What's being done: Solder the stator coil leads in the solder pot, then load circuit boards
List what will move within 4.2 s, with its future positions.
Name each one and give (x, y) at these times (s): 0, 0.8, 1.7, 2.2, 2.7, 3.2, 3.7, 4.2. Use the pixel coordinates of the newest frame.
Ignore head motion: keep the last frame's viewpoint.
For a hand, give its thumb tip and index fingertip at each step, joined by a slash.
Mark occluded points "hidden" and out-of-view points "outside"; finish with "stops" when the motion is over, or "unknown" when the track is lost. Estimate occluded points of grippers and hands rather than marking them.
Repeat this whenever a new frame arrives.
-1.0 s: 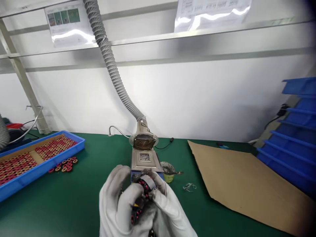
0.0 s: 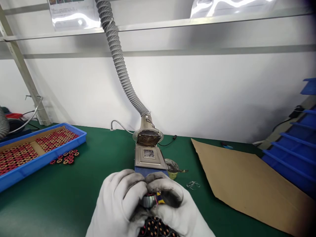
round stator with red coils: (149, 199) (147, 190) (148, 191) (147, 191) (140, 189) (145, 191) (145, 200) (149, 192)
left hand: (146, 204)/(146, 185) (139, 201)/(147, 186) (148, 206)/(148, 181) (147, 213)/(145, 184) (132, 185)/(136, 177) (131, 192)/(136, 185) (141, 186)/(145, 175) (136, 187)/(133, 177)
right hand: (148, 205)/(149, 190) (148, 194)/(138, 178) (156, 184)/(142, 181) (150, 183)/(140, 179) (145, 189)/(136, 183) (149, 187)/(139, 180) (136, 202)/(142, 195) (141, 195)/(151, 193)

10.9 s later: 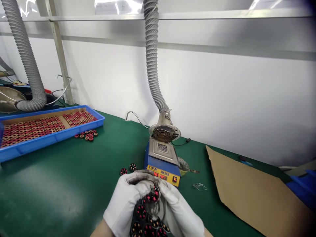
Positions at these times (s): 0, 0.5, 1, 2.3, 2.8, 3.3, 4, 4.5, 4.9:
round stator with red coils: (153, 194) (152, 198) (143, 202) hidden hidden hidden hidden hidden hidden
round stator with red coils: (123, 172) (123, 172) (123, 172) (123, 172) (123, 172) (123, 174) (180, 166) (171, 176) (172, 176)
left hand: (155, 185)/(156, 180) (131, 174)/(131, 165) (142, 186)/(141, 180) outside (18, 230)/(23, 221) (121, 176)/(125, 172) (180, 175)/(181, 158) (162, 177)/(173, 167) (173, 183)/(174, 170)
right hand: (157, 179)/(148, 178) (159, 185)/(149, 187) (149, 193)/(143, 186) unknown

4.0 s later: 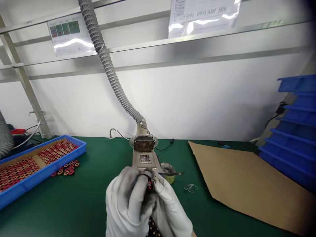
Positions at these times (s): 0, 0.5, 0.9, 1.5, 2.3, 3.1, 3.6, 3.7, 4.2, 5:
round stator with red coils: (147, 182) (142, 196) (141, 196) (137, 190) (133, 191) (134, 191) (130, 198) (132, 195) (130, 196) (128, 197)
left hand: (148, 193)/(141, 175) (134, 201)/(140, 186) (141, 206)/(140, 190) (132, 198)/(134, 184) (121, 191)/(127, 189) (129, 201)/(127, 179) (113, 185)/(116, 188) (110, 183)/(114, 181) (112, 187)/(114, 181) (118, 184)/(123, 182)
right hand: (152, 178)/(146, 171) (146, 202)/(143, 189) (151, 185)/(149, 179) (140, 187)/(137, 176) (135, 191)/(132, 180) (139, 185)/(129, 183) (134, 193)/(129, 183) (137, 190)/(129, 183) (135, 194)/(127, 186) (127, 205)/(130, 198)

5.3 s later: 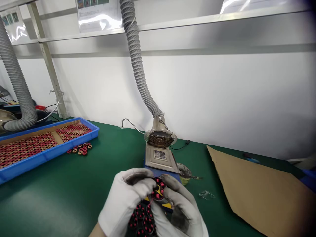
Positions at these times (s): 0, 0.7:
round stator with red coils: (157, 189) (149, 192)
left hand: (152, 183)/(151, 172) (142, 168)/(143, 163)
right hand: (153, 193)/(164, 192) (142, 200)/(154, 193)

